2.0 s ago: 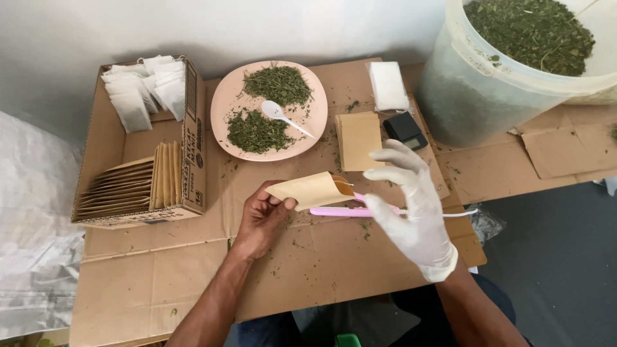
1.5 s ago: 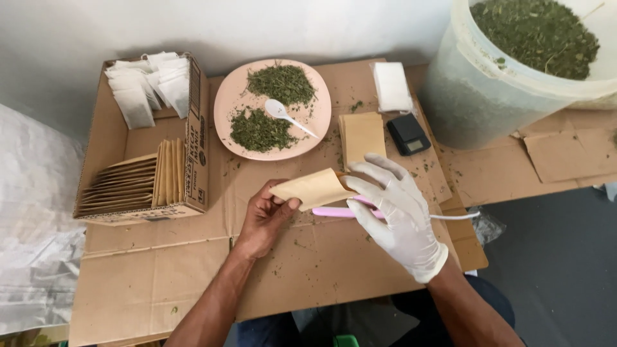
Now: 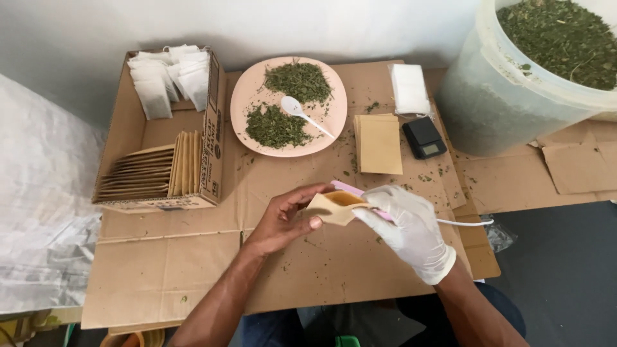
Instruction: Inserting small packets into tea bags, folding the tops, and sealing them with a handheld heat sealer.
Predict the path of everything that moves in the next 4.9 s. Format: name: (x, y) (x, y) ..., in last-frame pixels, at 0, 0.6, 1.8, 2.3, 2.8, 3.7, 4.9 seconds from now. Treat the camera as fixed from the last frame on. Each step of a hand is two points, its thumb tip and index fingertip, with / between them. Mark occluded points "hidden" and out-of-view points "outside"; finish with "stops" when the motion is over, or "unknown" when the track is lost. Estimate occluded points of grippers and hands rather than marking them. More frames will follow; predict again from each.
brown paper pouch: (335, 207) (324, 222) (332, 239) (337, 246) (338, 246) (338, 241) (336, 241)
left hand: (322, 223)/(326, 186) (326, 214)/(328, 204) (329, 213)/(332, 207) (330, 217)/(333, 211) (331, 220)/(332, 214) (325, 210)/(329, 205) (325, 211)/(326, 207)
right hand: (358, 208)/(360, 205) (346, 218)/(354, 217) (342, 213)/(354, 221) (346, 217)/(343, 219) (336, 216)/(328, 201) (340, 217)/(336, 206) (335, 208)/(331, 190)

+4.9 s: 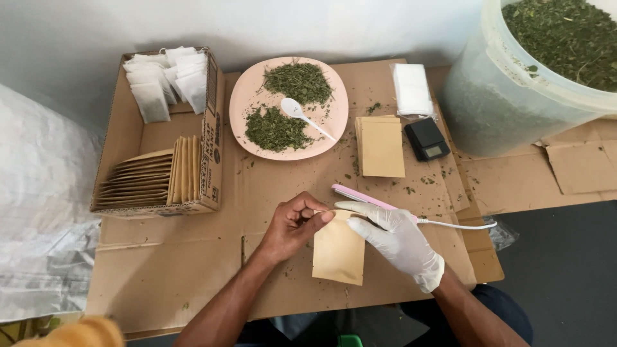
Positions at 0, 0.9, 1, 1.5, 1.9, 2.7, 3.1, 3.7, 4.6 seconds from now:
brown paper pouch: (339, 247) (341, 245) (339, 244) (326, 245) (331, 219) (302, 209) (302, 206) (313, 212) (322, 217)
pink handheld heat sealer: (369, 202) (369, 202) (369, 202) (369, 202) (369, 202) (373, 210) (382, 199) (359, 210) (354, 205)
left hand: (327, 216)/(329, 211) (327, 215)/(331, 213) (326, 213)/(329, 213) (315, 210)/(317, 208) (315, 228)/(321, 209) (295, 228)/(295, 217) (297, 222)/(298, 211) (310, 225)/(312, 214) (311, 225)/(321, 214)
right hand: (338, 214)/(334, 196) (356, 220)/(340, 212) (357, 220)/(345, 215) (334, 222)/(333, 215) (353, 200)/(350, 198) (368, 228)/(375, 192) (370, 220)/(379, 181) (350, 229)/(353, 187) (352, 217)/(357, 195)

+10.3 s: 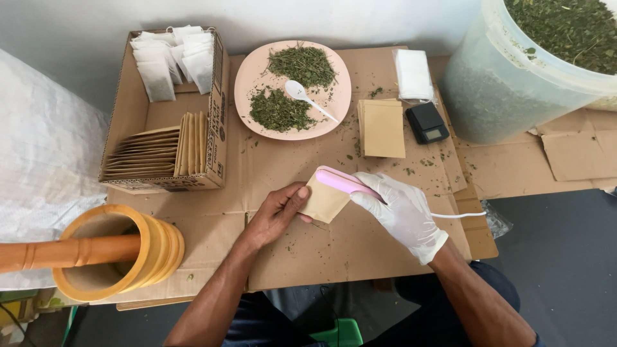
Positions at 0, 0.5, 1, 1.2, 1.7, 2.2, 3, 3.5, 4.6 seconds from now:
brown paper pouch: (324, 197) (324, 196) (324, 196) (323, 197) (324, 197) (324, 196) (308, 179) (304, 179) (302, 170)
pink handheld heat sealer: (353, 185) (352, 185) (352, 186) (352, 186) (353, 185) (354, 185) (391, 162) (362, 181) (344, 202)
left hand: (307, 191)/(325, 188) (308, 191)/(326, 190) (309, 192)/(327, 192) (308, 192)/(327, 192) (309, 193)/(328, 191) (308, 193)/(327, 193) (282, 180)/(298, 177) (278, 178)/(296, 175) (276, 176)/(294, 169)
right hand: (354, 195)/(355, 175) (356, 194)/(355, 175) (355, 195)/(357, 175) (356, 195)/(357, 176) (356, 194)/(357, 175) (354, 194)/(357, 174) (374, 172)/(387, 146) (353, 193)/(360, 164) (319, 179)/(322, 172)

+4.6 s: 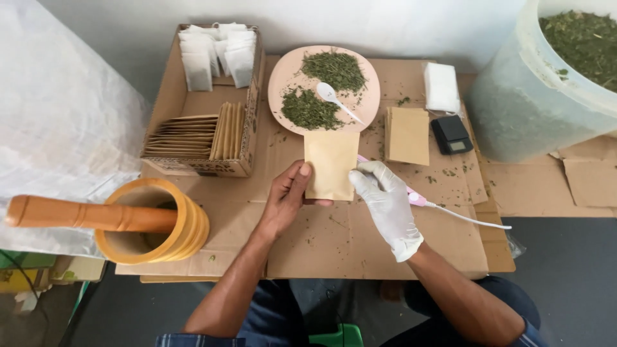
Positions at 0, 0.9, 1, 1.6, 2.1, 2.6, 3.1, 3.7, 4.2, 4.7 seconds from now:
brown paper pouch: (331, 166) (318, 153) (313, 151) (202, 72) (194, 103) (198, 111) (203, 111) (201, 121) (205, 111) (197, 113)
left hand: (305, 169)/(322, 165) (279, 159)/(314, 151) (277, 151)/(298, 147) (124, 58)/(140, 60) (151, 89)/(171, 87) (171, 109)/(166, 116) (220, 89)/(218, 86) (217, 110)/(215, 114) (217, 95)/(215, 100) (193, 34)/(195, 39)
right hand: (348, 175)/(351, 169) (324, 155)/(325, 151) (319, 151)/(320, 147) (362, 122)/(360, 89) (402, 169)/(395, 149) (395, 176)/(394, 156) (399, 175)/(391, 159) (396, 176)/(387, 162) (399, 176)/(391, 161) (386, 185)/(377, 182)

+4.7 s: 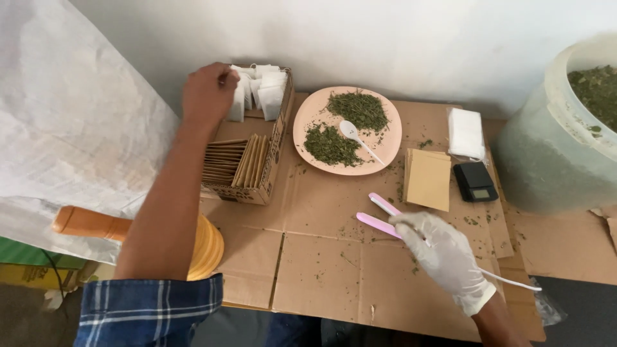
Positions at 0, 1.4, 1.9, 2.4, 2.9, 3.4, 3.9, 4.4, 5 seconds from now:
white filled tea bag: hidden (251, 78) (286, 69) (395, 194) (402, 206) (401, 220) (395, 221) (400, 222) (358, 216)
left hand: (232, 75)/(234, 78) (252, 92)/(243, 65) (275, 74)/(271, 55) (388, 208)/(388, 178) (407, 217)/(407, 190) (397, 216)/(396, 192) (391, 209)/(396, 204) (360, 230)/(359, 219) (352, 221)/(346, 183)
right hand: (400, 226)/(391, 222) (373, 271)/(378, 281) (385, 244)/(373, 240) (378, 242)/(398, 196) (397, 223)/(404, 198) (396, 217)/(397, 207) (405, 215)/(404, 208) (415, 210)/(415, 205) (417, 161)/(399, 167)

